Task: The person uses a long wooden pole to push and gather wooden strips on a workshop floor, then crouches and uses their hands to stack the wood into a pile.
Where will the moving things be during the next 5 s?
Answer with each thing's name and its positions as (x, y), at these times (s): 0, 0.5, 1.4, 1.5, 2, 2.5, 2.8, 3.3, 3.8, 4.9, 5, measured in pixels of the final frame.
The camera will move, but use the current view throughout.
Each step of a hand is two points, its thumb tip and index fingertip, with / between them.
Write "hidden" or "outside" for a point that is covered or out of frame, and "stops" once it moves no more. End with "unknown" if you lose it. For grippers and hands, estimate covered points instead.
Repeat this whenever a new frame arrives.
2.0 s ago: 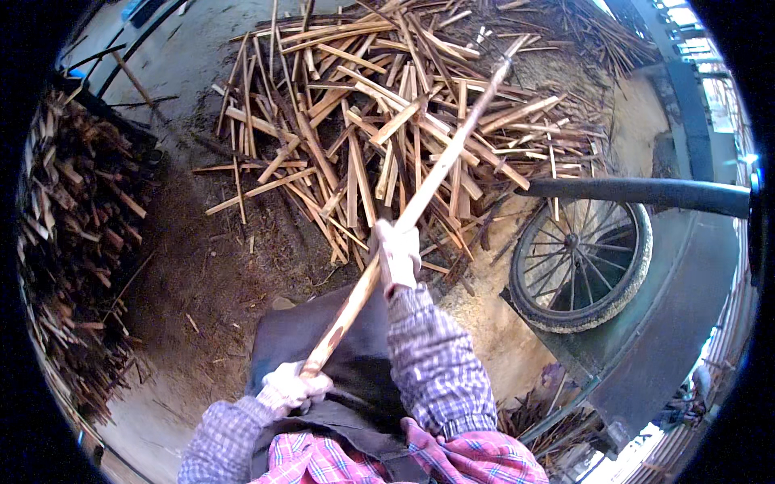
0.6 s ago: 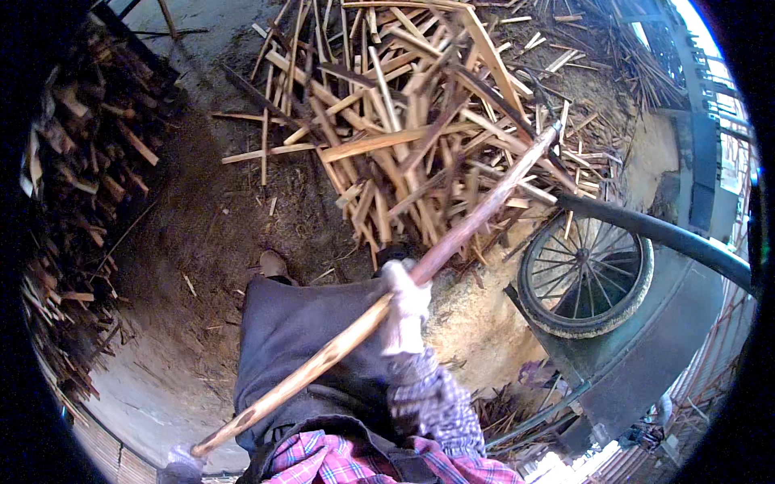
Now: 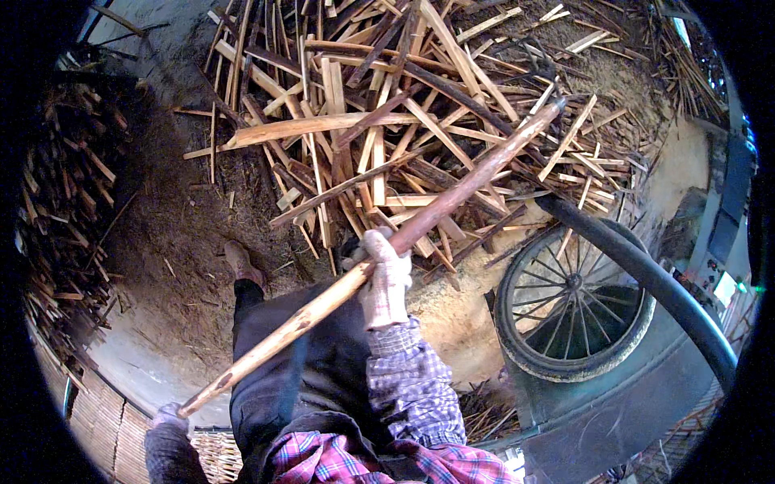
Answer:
long wooden-handled rake: (400, 242) (460, 204) (323, 299) (332, 296) (404, 156) (400, 141) (419, 147) (423, 146) (420, 167) (485, 182) (473, 193)
wide pale wooden plank: (451, 48) (451, 48) (451, 48) (451, 48) (451, 48) (453, 131) (461, 131) (468, 149) (417, 359) hidden hidden
heap of pale wooden strips: (357, 115) (357, 115) (342, 142) (344, 135) (366, 148) stops
left hand: (186, 416)/(179, 412) (284, 346)/(269, 338) (143, 432)/(137, 430) (146, 431)/(140, 428) (259, 357)/(247, 357) (264, 346)/(259, 346) (266, 340)/(259, 340) (274, 339)/(267, 342) (279, 344)/(269, 337) (317, 416)/(298, 403) (321, 422)/(299, 405)
right hand: (370, 237)/(374, 237) (488, 153)/(487, 158) (212, 366)/(211, 368) (228, 369)/(228, 366) (422, 185)/(427, 170) (453, 158)/(476, 159) (442, 151)/(464, 152) (456, 229)/(481, 221) (378, 399)/(387, 395) (420, 173)/(423, 179) (420, 180)/(425, 184)

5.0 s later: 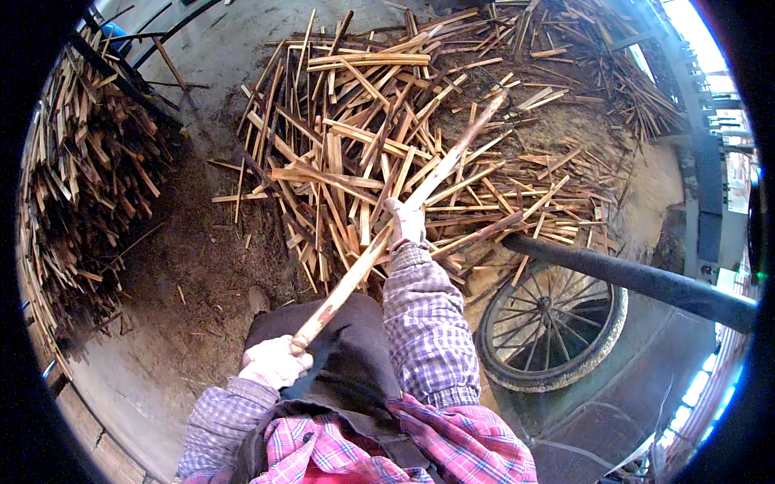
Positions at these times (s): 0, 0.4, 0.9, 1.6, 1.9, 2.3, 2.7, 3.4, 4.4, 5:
long wooden-handled rake: (419, 196) (332, 256) (258, 285) (273, 250) (231, 276) (215, 287) (257, 266) (249, 318) (265, 255) (173, 296)
heap of pale wooden strips: (357, 167) (344, 167) (325, 176) (332, 180) (321, 183) (304, 208) (306, 212) (316, 204) (325, 205) (325, 205)
left hand: (311, 362)/(294, 354) (235, 378)/(227, 372) (169, 395)/(161, 383) (152, 376)/(142, 372) (144, 381)/(135, 373) (113, 374)/(109, 371) (123, 357)/(118, 352) (121, 375)/(116, 365) (153, 341)/(150, 327) (88, 305)/(83, 275)
right hand: (391, 199)/(397, 206) (329, 239)/(335, 244) (245, 278)/(254, 282) (301, 221)/(307, 227) (269, 243)/(273, 247) (191, 277)/(199, 281) (229, 258)/(242, 260) (253, 304)/(260, 308) (221, 265)/(244, 271) (290, 422)/(290, 421)

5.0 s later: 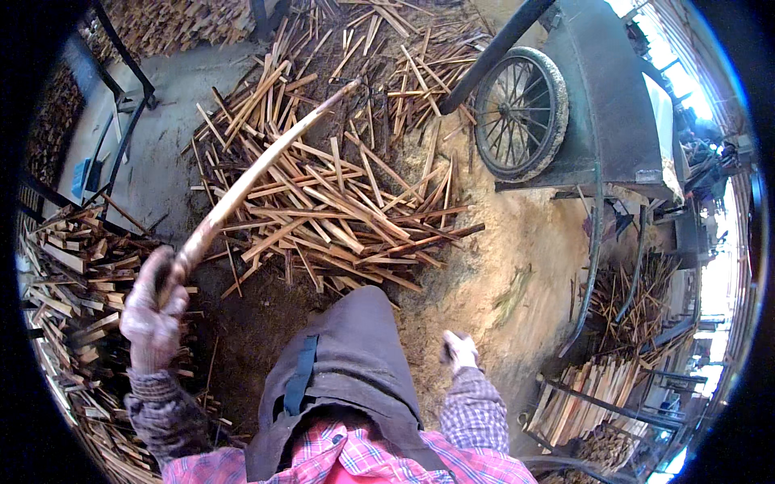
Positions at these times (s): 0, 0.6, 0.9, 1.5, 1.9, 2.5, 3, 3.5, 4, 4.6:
long wooden-handled rake: (266, 160) (467, 55) hidden hidden hidden (346, 41) (357, 77) (396, 17) outside outside
left hand: (178, 295)/(164, 253) outside unknown
right hand: (446, 333)/(447, 337) (488, 325)/(488, 327) (523, 300)/(523, 302) (517, 295)/(518, 299) (483, 183)/(484, 185) (347, 36)/(339, 46) (340, 79)/(342, 84) (392, 2)/(392, 6) outside outside

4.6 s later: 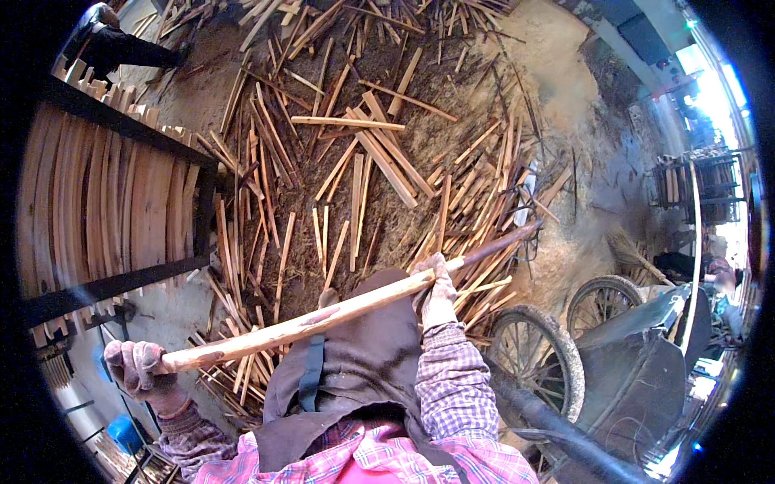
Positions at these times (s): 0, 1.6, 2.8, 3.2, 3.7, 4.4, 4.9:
long wooden-handled rake: (381, 296) (509, 89) (529, 40) (497, 26) outside outside outside
left hand: (135, 354)/(134, 363) (214, 43)/(212, 37) outside (394, 69)/(364, 74) (510, 115)/(495, 129) outside outside
right hand: (441, 257)/(435, 262) (532, 105)/(526, 109) (524, 30)/(524, 32) (494, 12)/(497, 15) outside outside outside

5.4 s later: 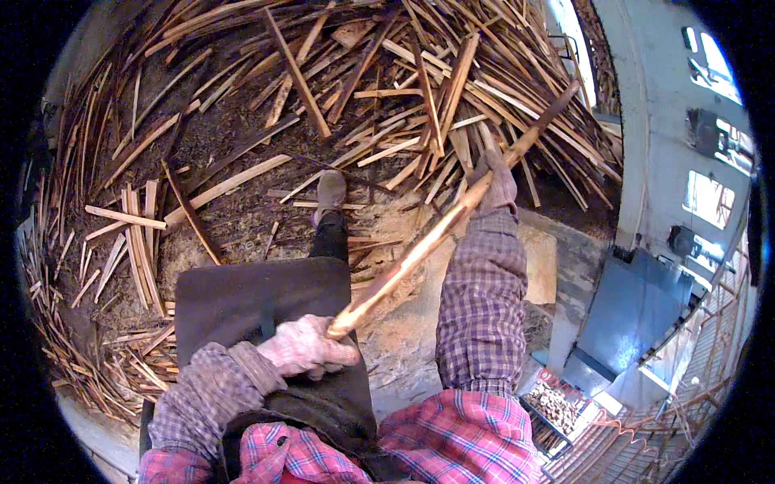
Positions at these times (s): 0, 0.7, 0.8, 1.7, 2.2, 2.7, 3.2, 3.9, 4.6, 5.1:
long wooden-handled rake: (472, 197) (495, 169) (503, 175) (410, 248) (461, 190) (367, 298) (442, 216) (479, 138) (418, 198) (396, 182)
heap of thin dark and pale wooden strips: (484, 91) (481, 97) (486, 104) (465, 99) (467, 96) (471, 96) (467, 96) (469, 107) (457, 108) (458, 91)
left hand: (359, 356)/(347, 356) (321, 397)/(294, 395) (323, 395)/(295, 396) (189, 432)/(174, 416) (246, 417)/(218, 403) (179, 434)/(164, 423) (196, 391)/(181, 375) (383, 366)/(340, 371) (293, 400)/(285, 395) (252, 418)/(231, 395)
right hand: (497, 152)/(488, 154) (490, 142)/(484, 151) (512, 138)/(506, 143) (441, 190)/(441, 197) (477, 145)/(472, 158) (387, 253)/(389, 254) (466, 172)/(458, 184) (461, 119)/(465, 131) (437, 142)/(431, 151) (396, 140)/(406, 154)

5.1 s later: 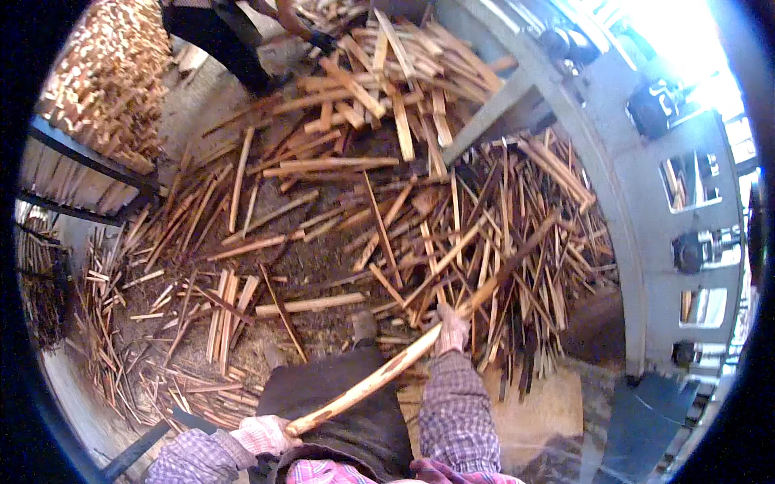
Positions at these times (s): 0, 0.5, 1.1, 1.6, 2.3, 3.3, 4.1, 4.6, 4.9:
long wooden-handled rake: (436, 333) (449, 343) (374, 364) (423, 313) (353, 356) (378, 342) (344, 347) (337, 351) (276, 379)
heap of thin dark and pale wooden strips: (503, 254) (500, 262) (426, 294) (505, 262) (363, 288) (404, 278) (422, 282) (343, 279) (281, 300)
left hand: (304, 447)/(291, 434) (319, 448)/(313, 441) (246, 456)/(245, 446) (252, 433)/(236, 417) (245, 439)/(237, 427) (258, 436)/(246, 420) (199, 434)/(190, 421) (214, 438)/(206, 428) (186, 432)/(180, 425)
right hand: (443, 303)/(452, 311) (462, 303)/(461, 309) (416, 330)/(412, 325) (406, 304)/(403, 308) (408, 314)/(405, 316) (418, 302)/(414, 304) (354, 317)/(350, 324) (406, 292)/(404, 296) (343, 333)/(354, 327)

